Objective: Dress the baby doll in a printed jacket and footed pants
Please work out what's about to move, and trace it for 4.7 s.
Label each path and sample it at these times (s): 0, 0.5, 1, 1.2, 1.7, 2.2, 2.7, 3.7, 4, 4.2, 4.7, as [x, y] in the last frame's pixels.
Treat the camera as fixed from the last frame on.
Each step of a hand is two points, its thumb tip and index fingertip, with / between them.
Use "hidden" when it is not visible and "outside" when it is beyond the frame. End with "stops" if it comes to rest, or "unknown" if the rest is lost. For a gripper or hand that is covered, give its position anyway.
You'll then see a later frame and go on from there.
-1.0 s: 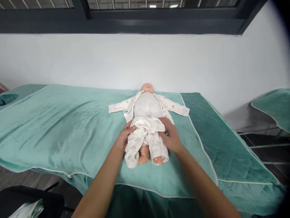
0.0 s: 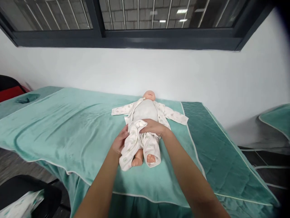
white printed baby pants: [140, 142] [142, 138] [141, 145] [141, 145] [142, 142] [142, 142] [140, 144] [140, 158] [141, 153] [140, 150] [143, 142]
left hand: [132, 131]/[135, 122] [137, 139]/[138, 127] [130, 130]/[136, 127] [131, 130]/[136, 129] [134, 130]/[137, 126] [133, 127]/[138, 130] [130, 133]/[133, 136] [129, 160]/[133, 159] [133, 154]/[136, 147] [129, 147]/[132, 143] [129, 134]/[130, 136]
right hand: [140, 132]/[136, 126] [140, 124]/[138, 121] [136, 139]/[131, 135] [138, 136]/[133, 133] [139, 127]/[134, 123] [136, 130]/[132, 127] [136, 137]/[130, 134] [137, 145]/[142, 145] [138, 141]/[143, 143] [137, 142]/[138, 142] [147, 128]/[147, 129]

